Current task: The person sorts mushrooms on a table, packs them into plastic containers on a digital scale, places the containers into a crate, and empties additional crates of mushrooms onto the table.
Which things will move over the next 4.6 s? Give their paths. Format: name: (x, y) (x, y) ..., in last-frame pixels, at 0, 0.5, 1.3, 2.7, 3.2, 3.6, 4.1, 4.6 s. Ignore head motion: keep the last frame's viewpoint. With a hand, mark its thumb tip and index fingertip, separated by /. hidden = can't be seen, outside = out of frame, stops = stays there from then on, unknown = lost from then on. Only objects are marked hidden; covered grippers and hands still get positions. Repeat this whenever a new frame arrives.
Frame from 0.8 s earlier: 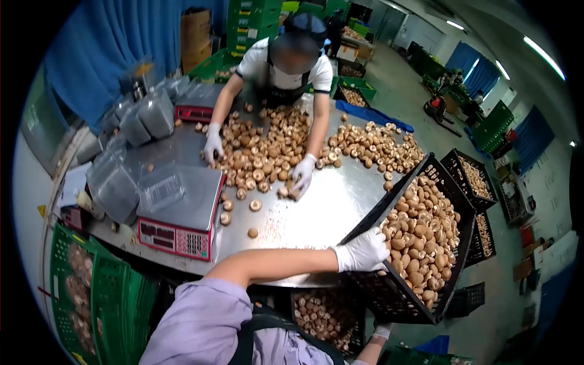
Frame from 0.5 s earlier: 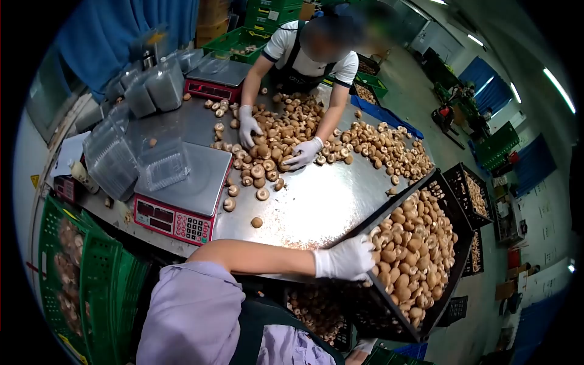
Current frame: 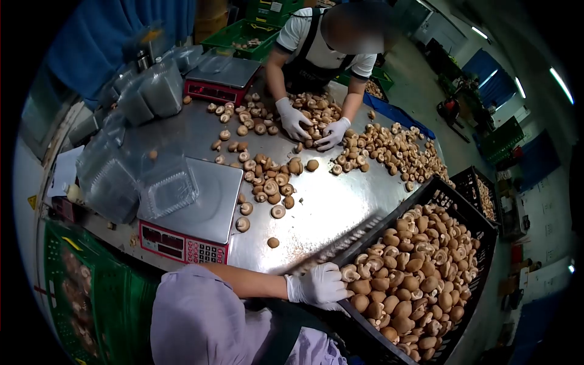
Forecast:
black plastic mushroom crate: (401, 274) (383, 214) (402, 208) (375, 134) (395, 151) (407, 163) (423, 179) (396, 155)
left hand: (339, 303)/(338, 294) (309, 275)/(311, 271) (304, 279)/(311, 276) (353, 253)/(349, 264) (349, 230)/(347, 249) (342, 231)/(350, 236) (352, 229)/(358, 229) (343, 235)/(348, 237)
right hand: (427, 342)/(417, 344) (451, 307)/(443, 318) (457, 323)/(452, 316) (408, 135)/(420, 127) (470, 197)/(473, 186) (375, 269)/(384, 267) (378, 261)/(387, 260) (377, 263)/(382, 260)

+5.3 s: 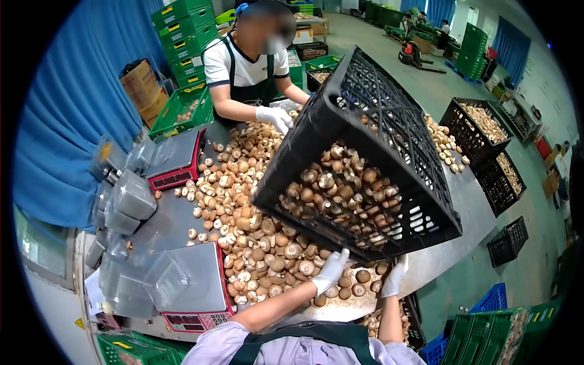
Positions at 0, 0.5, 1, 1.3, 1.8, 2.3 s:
black plastic mushroom crate: (360, 160) (391, 166) (403, 150) (404, 132) (401, 122) (400, 116)
left hand: (346, 249)/(351, 255) (285, 202)/(293, 199) (332, 184)/(330, 173) (320, 158)/(325, 152) (322, 144)/(324, 143) (291, 197)/(286, 186)
right hand: (401, 254)/(399, 247) (413, 231)/(405, 224) (430, 213)/(422, 206) (432, 192)/(422, 187) (427, 189)/(417, 186) (433, 238)/(435, 236)

